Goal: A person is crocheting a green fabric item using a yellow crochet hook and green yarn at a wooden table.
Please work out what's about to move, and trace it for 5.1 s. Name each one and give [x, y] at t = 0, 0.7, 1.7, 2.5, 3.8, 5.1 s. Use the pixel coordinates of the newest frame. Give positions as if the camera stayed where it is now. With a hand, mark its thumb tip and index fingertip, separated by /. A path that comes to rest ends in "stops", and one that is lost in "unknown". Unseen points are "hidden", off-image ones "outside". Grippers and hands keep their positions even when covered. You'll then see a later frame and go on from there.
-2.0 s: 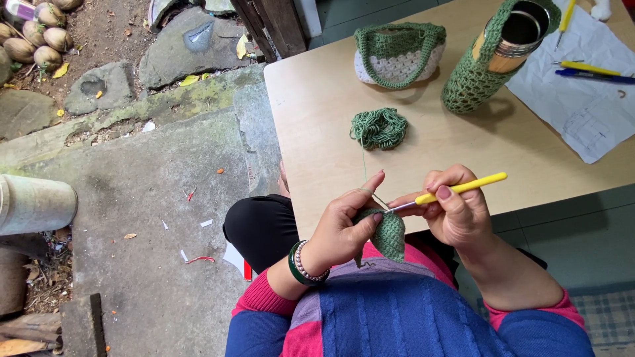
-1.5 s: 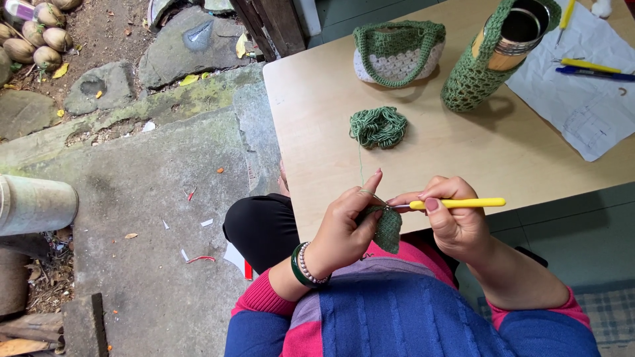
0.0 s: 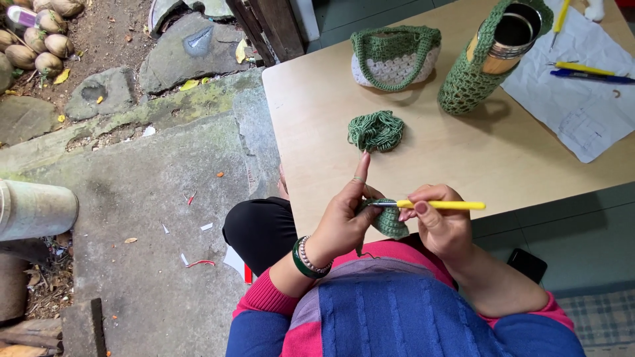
yellow crochet hook: [429, 204] [418, 197] [425, 197] [430, 197] [437, 219] [419, 165]
green crocheted fabric piece: [388, 221] [388, 222] [381, 211] [382, 222] [381, 242] [417, 204]
green yarn bundle: [375, 131] [375, 131] [372, 140] [373, 142] [374, 150] [369, 150]
left hand: [376, 206]/[365, 158] [389, 210]/[369, 157] [376, 206]/[344, 150] [381, 212]/[347, 154] [389, 232]/[382, 166] [367, 211]/[373, 205]
right hand: [421, 204]/[414, 202] [413, 189]/[408, 189] [430, 196]/[421, 189] [430, 199]/[424, 194] [430, 222]/[422, 217] [402, 169]/[400, 172]

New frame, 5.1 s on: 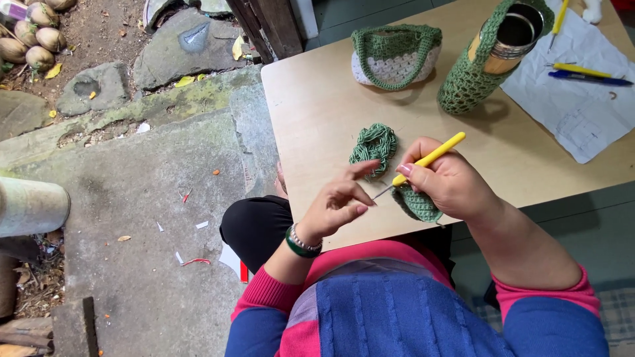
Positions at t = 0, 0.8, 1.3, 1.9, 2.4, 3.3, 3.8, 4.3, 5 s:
yellow crochet hook: [421, 165] [421, 163] [422, 167] [433, 187] [440, 194] [416, 225] [437, 217] [406, 192] [398, 191]
green crocheted fabric piece: [418, 203] [403, 197] [393, 197] [396, 215] [394, 217] [369, 218] [388, 212] [386, 214] [377, 198]
left hand: [368, 210]/[374, 204] [387, 176]/[385, 156] [369, 184]/[383, 164] [378, 202]/[382, 175] [375, 207]/[380, 180] [373, 199]/[383, 174] [372, 201]/[377, 173] [383, 207]/[373, 165] [374, 187]/[356, 156]
right hand: [403, 168]/[401, 172] [409, 157]/[405, 159] [420, 157]/[415, 161] [422, 188]/[425, 184] [433, 193]/[439, 189] [392, 221]/[395, 219] [425, 217]/[423, 212] [409, 186]/[401, 186] [402, 190]/[393, 179]

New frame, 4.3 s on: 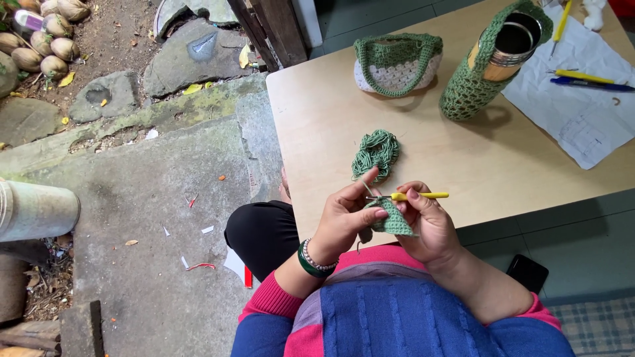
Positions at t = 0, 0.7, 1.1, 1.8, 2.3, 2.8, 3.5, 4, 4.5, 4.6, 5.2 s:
yellow crochet hook: [409, 196] [401, 195] [426, 204] [441, 223] [423, 207] [429, 187] [438, 213] [421, 231] [410, 237] [423, 239] [408, 196]
green crocheted fabric piece: [389, 218] [379, 202] [379, 217] [364, 238] [388, 235] [381, 233] [384, 229] [385, 228] [363, 223] [369, 227] [382, 218]
left hand: [385, 211]/[376, 169] [376, 191]/[358, 160] [378, 210]/[359, 165] [370, 234]/[380, 192] [388, 225]/[392, 185] [379, 222]/[384, 195] [374, 219]/[381, 187] [379, 218]/[379, 184] [375, 215]/[380, 178] [367, 213]/[372, 177] [377, 207]/[373, 170]
right hand: [412, 190]/[404, 190] [405, 194]/[395, 184] [423, 208]/[414, 198] [430, 233]/[419, 228] [413, 208]/[406, 207] [424, 183]/[419, 187] [416, 208]/[412, 211] [393, 220]/[390, 213] [385, 235]/[378, 233] [398, 237]/[391, 237] [409, 190]/[400, 189]

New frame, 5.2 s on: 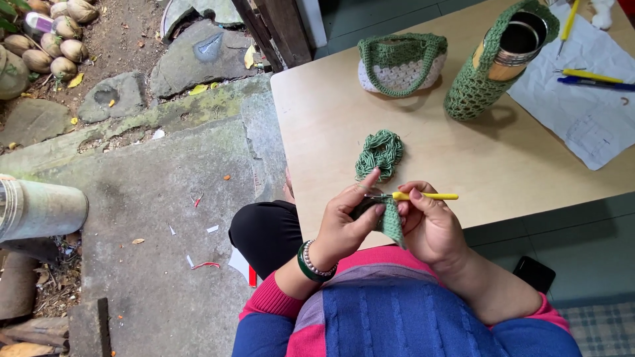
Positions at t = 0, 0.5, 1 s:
yellow crochet hook: [413, 196] [415, 196] [443, 215]
green crocheted fabric piece: [386, 218] [385, 214] [373, 236]
left hand: [382, 207]/[377, 170] [381, 199]/[363, 164] [378, 224]/[377, 179]
right hand: [414, 190]/[404, 189] [417, 195]/[412, 187] [432, 224]/[423, 218]

